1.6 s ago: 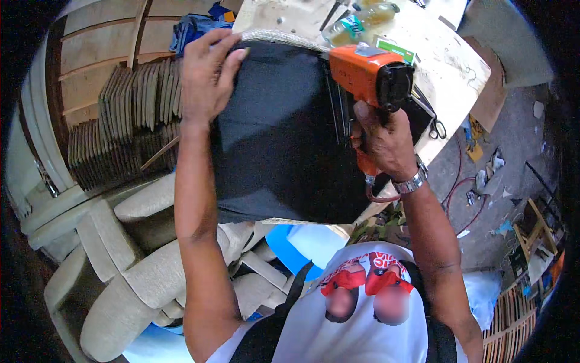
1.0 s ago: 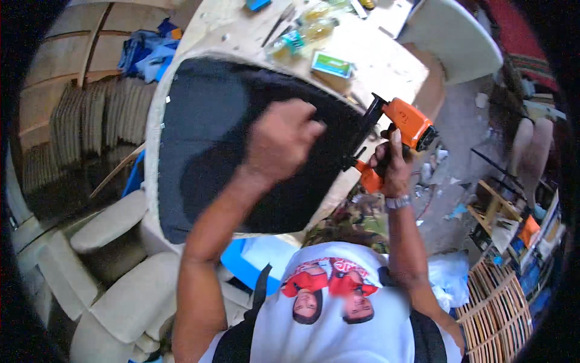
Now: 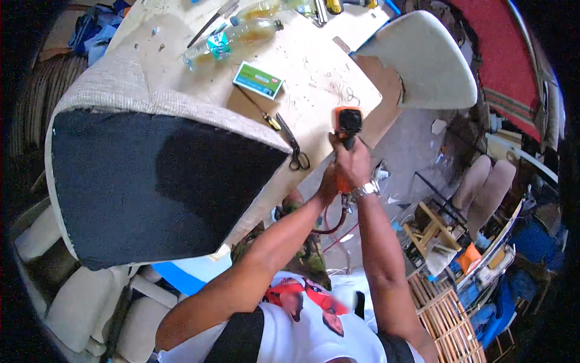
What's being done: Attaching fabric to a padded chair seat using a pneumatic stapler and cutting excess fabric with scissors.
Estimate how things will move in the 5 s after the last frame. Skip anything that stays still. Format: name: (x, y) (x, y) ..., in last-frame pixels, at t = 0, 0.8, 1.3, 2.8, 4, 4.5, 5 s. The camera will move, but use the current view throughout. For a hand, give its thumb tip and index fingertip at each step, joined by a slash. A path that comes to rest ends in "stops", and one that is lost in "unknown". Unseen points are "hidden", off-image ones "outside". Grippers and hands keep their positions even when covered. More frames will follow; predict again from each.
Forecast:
orange pneumatic stapler: (346, 127) (360, 102) (399, 144) (92, 229) (87, 237) (52, 227) (41, 230)
left hand: (338, 155)/(344, 152) (336, 126)/(322, 127) (279, 183)/(271, 158) unknown
right hand: (330, 132)/(337, 135) (352, 110)/(344, 114) (401, 152)/(389, 157) (87, 237)/(110, 232) (85, 247)/(103, 230) (64, 237)/(70, 224) (60, 240)/(62, 224)

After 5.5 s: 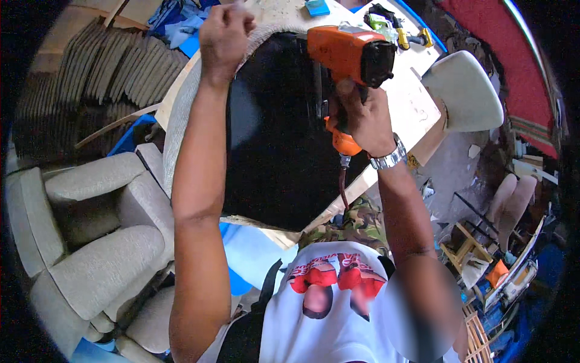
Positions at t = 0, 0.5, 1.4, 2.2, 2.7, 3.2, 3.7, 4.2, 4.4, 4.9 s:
orange pneumatic stapler: (346, 64) (324, 57) (436, 159) (400, 128) stops
padded chair seat with black fabric: (276, 132) (276, 132) (276, 132) (265, 116) (272, 104) (271, 94) (272, 101) (273, 82) (278, 80) (271, 72)
left hand: (244, 4)/(245, 12) (202, 14)/(219, 15) (339, 237)/(340, 229) (271, 229)/(264, 233) (269, 235)/(257, 240) (260, 235)/(252, 241) (263, 243)/(263, 231) (249, 246)/(246, 246) (281, 257)/(281, 251) (293, 230)/(272, 241)
right hand: (336, 84)/(328, 85) (324, 72)/(324, 98) (428, 169)/(431, 157) (221, 214)/(205, 219) (155, 207)/(150, 202) (147, 200)/(144, 191) (147, 197)/(145, 186) (142, 190)/(142, 182) (141, 189)/(140, 180) (137, 185)/(135, 174)

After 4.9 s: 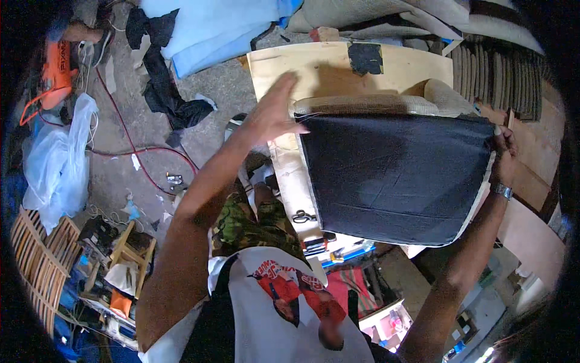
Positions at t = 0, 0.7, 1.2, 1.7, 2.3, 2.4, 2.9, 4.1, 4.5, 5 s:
padded chair seat with black fabric: (397, 172) (390, 166) (384, 167) (381, 159) (392, 166) (392, 168) (380, 161) (383, 159) (377, 160) (384, 147)
left hand: (294, 127)/(289, 82) (271, 87)/(285, 97) unknown
right hand: (496, 129)/(495, 127) (492, 120)/(490, 118) (485, 114)/(487, 109) (491, 123)/(490, 120) (497, 128)/(496, 125) (496, 148)/(495, 145) (497, 161)/(496, 150) (429, 107)/(436, 101) (447, 121)/(448, 112) (314, 245)/(315, 248)

